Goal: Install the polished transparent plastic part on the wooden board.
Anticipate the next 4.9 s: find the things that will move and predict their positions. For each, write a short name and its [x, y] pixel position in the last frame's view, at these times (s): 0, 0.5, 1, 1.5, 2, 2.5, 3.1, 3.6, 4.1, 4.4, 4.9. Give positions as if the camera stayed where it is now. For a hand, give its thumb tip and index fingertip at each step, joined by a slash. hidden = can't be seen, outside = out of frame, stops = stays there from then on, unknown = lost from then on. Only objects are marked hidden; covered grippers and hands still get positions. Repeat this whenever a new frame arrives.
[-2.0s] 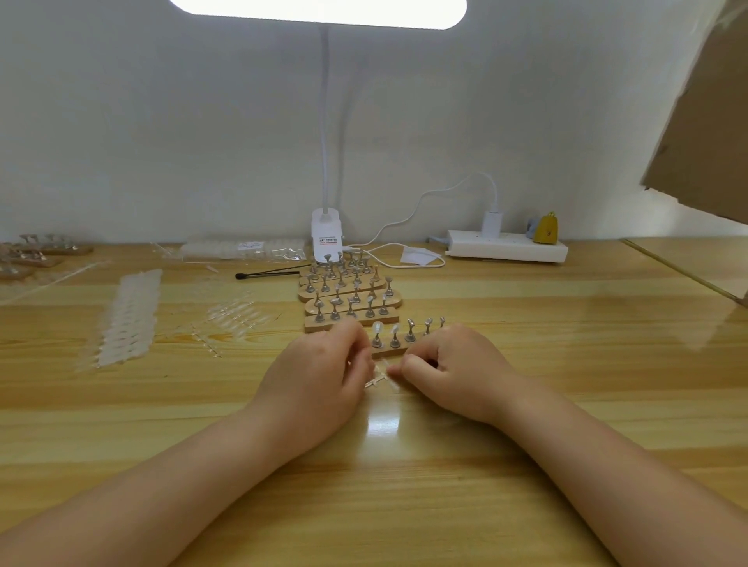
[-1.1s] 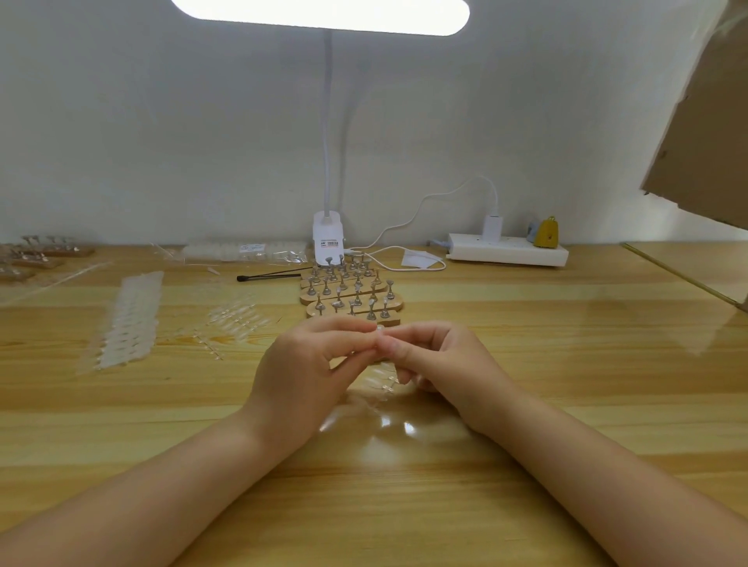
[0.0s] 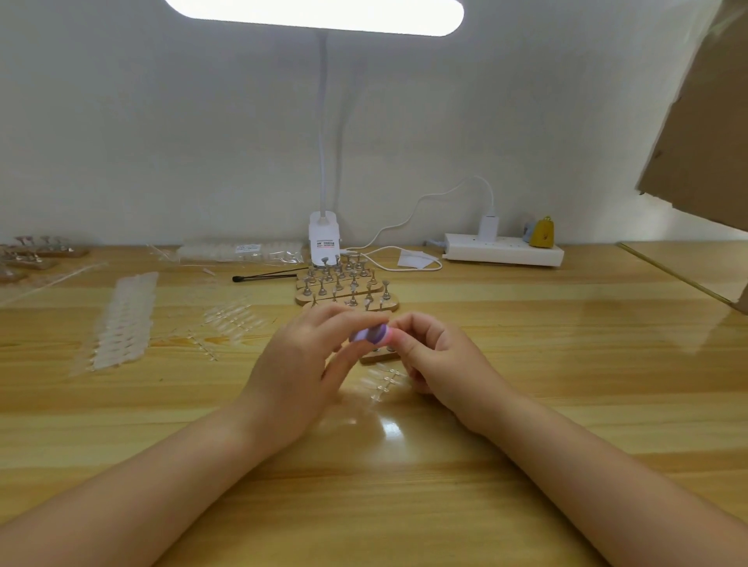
purple and pink nail buffer: [373, 334] [369, 321] [368, 330] [396, 353] [361, 325] [372, 332] [382, 339] [380, 339] [358, 334] [368, 339] [403, 357]
left hand: [371, 339]/[386, 312] [367, 325]/[379, 302] [368, 338]/[374, 316] [397, 350]/[400, 327] [362, 327]/[371, 306] [367, 337]/[378, 318] [379, 340]/[386, 319] [388, 339]/[383, 311] [367, 341]/[363, 319] [374, 340]/[374, 323] [405, 352]/[406, 331]

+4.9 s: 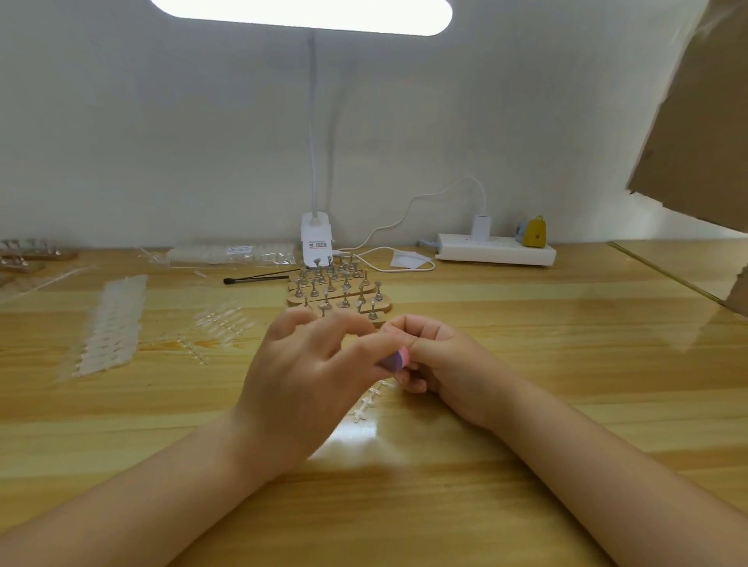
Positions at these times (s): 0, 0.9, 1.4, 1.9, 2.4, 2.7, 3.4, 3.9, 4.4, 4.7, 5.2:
purple and pink nail buffer: [394, 359] [373, 334] [367, 335] [375, 352] [316, 354] hidden hidden hidden hidden [315, 357] [315, 357]
clear plastic nail tip: hidden hidden [383, 329] [385, 335] [382, 335] [377, 345] [366, 359] [374, 367] [362, 340] stops
small metal nail stand: hidden hidden hidden hidden hidden hidden [399, 338] [400, 335] [392, 331] [370, 345] [369, 344]
left hand: [395, 353]/[396, 333] [376, 342]/[375, 317] [367, 336]/[368, 316] [368, 343]/[371, 334] [361, 340]/[352, 312] [381, 363]/[390, 331] [378, 372]/[369, 356] [382, 374]/[378, 356] [374, 351]/[369, 327] stops
right hand: [382, 337]/[383, 348] [383, 328]/[383, 337] [382, 332]/[383, 343] [383, 336]/[388, 351] [383, 329]/[378, 349] [373, 335]/[373, 359] [409, 326]/[417, 340] [393, 328]/[398, 337] [389, 334]/[394, 340] [370, 356]/[370, 354] [368, 355]/[366, 351]

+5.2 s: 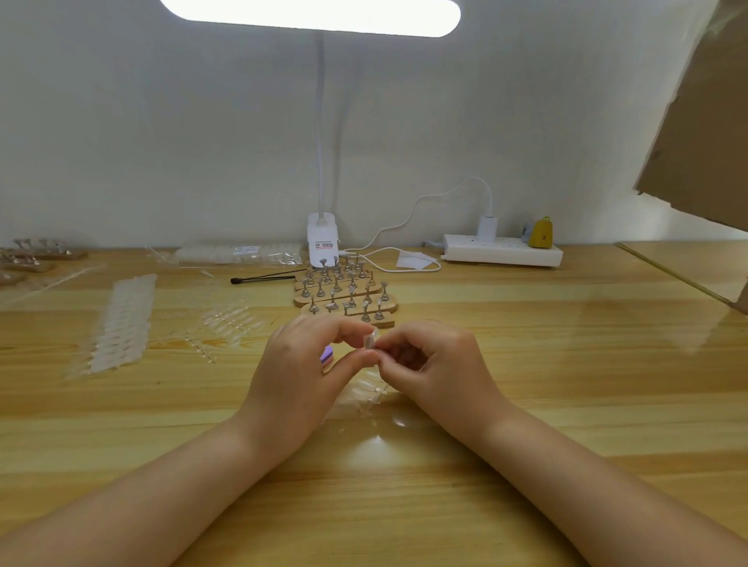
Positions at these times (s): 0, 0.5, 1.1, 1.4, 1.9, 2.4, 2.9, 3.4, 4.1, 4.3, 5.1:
strip of clear nail tips: [372, 394] [372, 394] [372, 394] [372, 394] [372, 394] [372, 394] [372, 394] [382, 381] [363, 378] [363, 354] [354, 356]
clear plastic nail tip: [369, 340] [370, 339] [371, 343] [372, 343] [392, 330] [410, 319] [407, 331] stops
small metal nail stand: [376, 344] [376, 344] [376, 348] [377, 347] [394, 338] [410, 329] [408, 339] stops
left hand: [379, 352]/[376, 333] [382, 352]/[375, 332] [382, 356]/[381, 337] [384, 362]/[382, 318] [381, 355]/[382, 355] [368, 340]/[373, 339] [371, 337]/[373, 353] [383, 374]/[382, 361] [391, 381]/[383, 334] [377, 362]/[377, 331] [361, 347]/[367, 350]
right hand: [375, 355]/[373, 351] [375, 352]/[371, 348] [380, 354]/[375, 350] [382, 350]/[379, 349] [388, 348]/[392, 354] [406, 331]/[407, 335] [401, 336]/[406, 345] [378, 384]/[396, 377] [379, 376]/[382, 357] [376, 361]/[384, 337] [369, 338]/[367, 345]

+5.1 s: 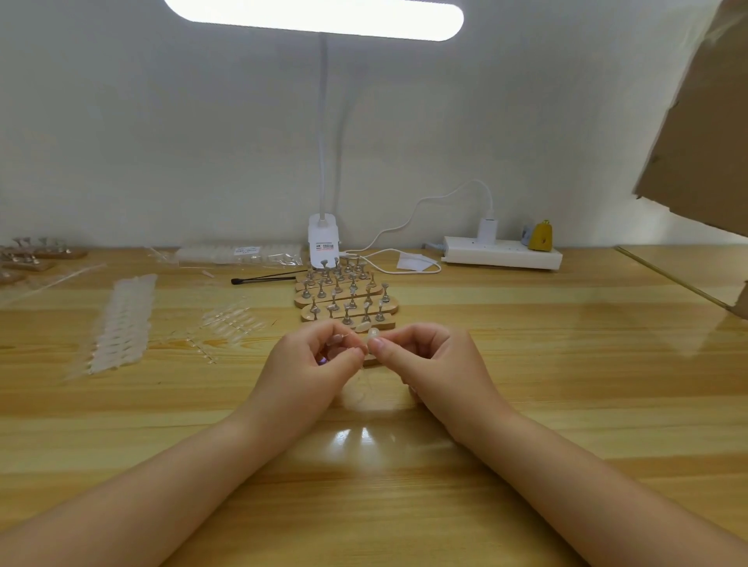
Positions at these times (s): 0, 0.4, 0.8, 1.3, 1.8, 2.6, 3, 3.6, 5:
purple and pink nail buffer: [323, 360] [323, 360] [323, 360] [326, 352] [328, 346] [362, 328] [386, 339] [394, 348] [358, 340]
strip of clear nail tips: [356, 358] [357, 360] [367, 374] [380, 402] [377, 416] stops
clear plastic nail tip: [372, 336] [367, 339] [376, 334] [406, 314] [390, 316] [381, 331] hidden hidden [383, 331]
left hand: [362, 349]/[368, 351] [361, 337]/[368, 355] [376, 336]/[371, 355] [387, 373]/[387, 357] [337, 336]/[331, 324] [364, 337]/[369, 307] [379, 342]/[391, 311] [380, 351]/[396, 330] [359, 349]/[360, 325]
right hand: [370, 340]/[369, 346] [369, 352]/[372, 359] [375, 346]/[376, 352] [409, 322]/[399, 322] [395, 326]/[386, 326] [387, 334]/[388, 335] [387, 339]/[385, 339] [383, 341]/[384, 343] [388, 336]/[390, 339]

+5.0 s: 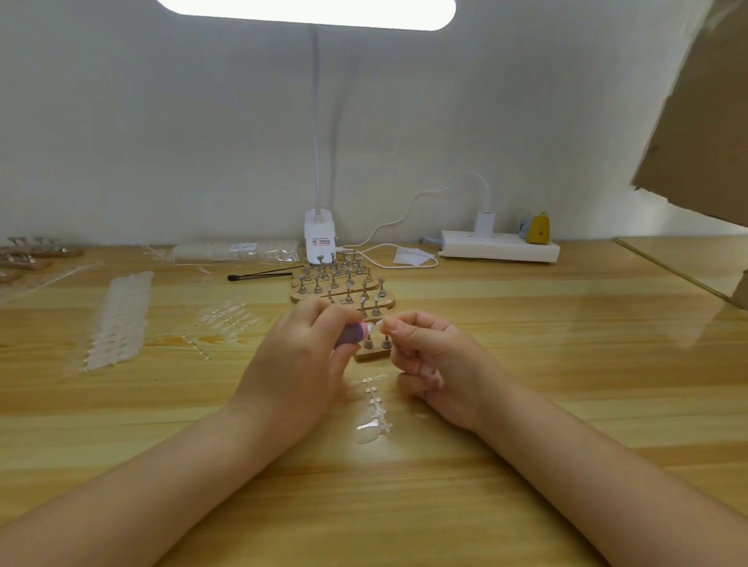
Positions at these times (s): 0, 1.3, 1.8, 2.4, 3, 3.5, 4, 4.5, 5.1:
purple and pink nail buffer: [353, 334] [351, 330] [350, 330] [355, 320] [373, 331] [359, 318] [369, 328] [341, 274] [382, 321]
clear plastic nail tip: [378, 325] [375, 326] [383, 323] [392, 320] [386, 327] [390, 318] [407, 302] [399, 329] [395, 324]
left hand: [354, 343]/[355, 319] [354, 335]/[356, 310] [352, 342]/[357, 318] [360, 331]/[363, 305] [373, 342]/[377, 310] [363, 331]/[363, 304] [370, 338]/[369, 313] [347, 283]/[347, 274] [381, 331]/[387, 302]
right hand: [382, 330]/[384, 333] [381, 330]/[383, 329] [395, 313]/[402, 314] [392, 326]/[405, 330] [387, 328]/[380, 335] [399, 317]/[387, 324] [405, 303]/[410, 312] [392, 333]/[393, 342] [393, 327]/[388, 336]

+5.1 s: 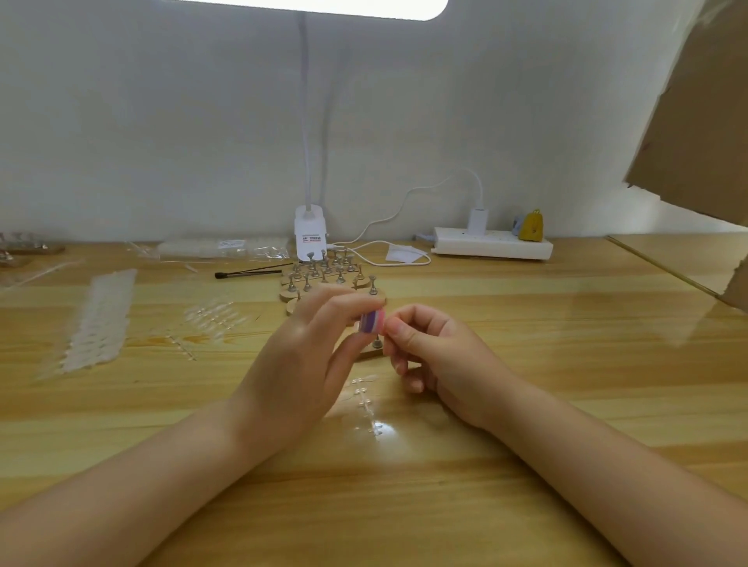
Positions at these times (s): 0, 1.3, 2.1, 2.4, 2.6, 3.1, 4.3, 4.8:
purple and pink nail buffer: [372, 320] hidden [316, 348] [316, 348] [316, 348] hidden hidden hidden
clear plastic nail tip: [385, 324] [377, 341] hidden hidden hidden hidden [403, 313] [403, 317]
small metal nail stand: [410, 332] [410, 332] [410, 332] [410, 332] [411, 330] [411, 329] [416, 316] [408, 320]
left hand: [370, 331]/[376, 301] [382, 355]/[390, 328] [185, 212]/[188, 214] [120, 224]/[142, 240] [246, 236]/[250, 235] [402, 284]/[399, 280] [404, 322]/[400, 305] [403, 325]/[402, 310]
right hand: [382, 327]/[378, 336] [373, 330]/[380, 362] [433, 302]/[431, 324] [416, 325]/[424, 343] [405, 326]/[413, 337] [402, 322]/[411, 332] [414, 322]/[411, 321] [410, 325]/[398, 327]

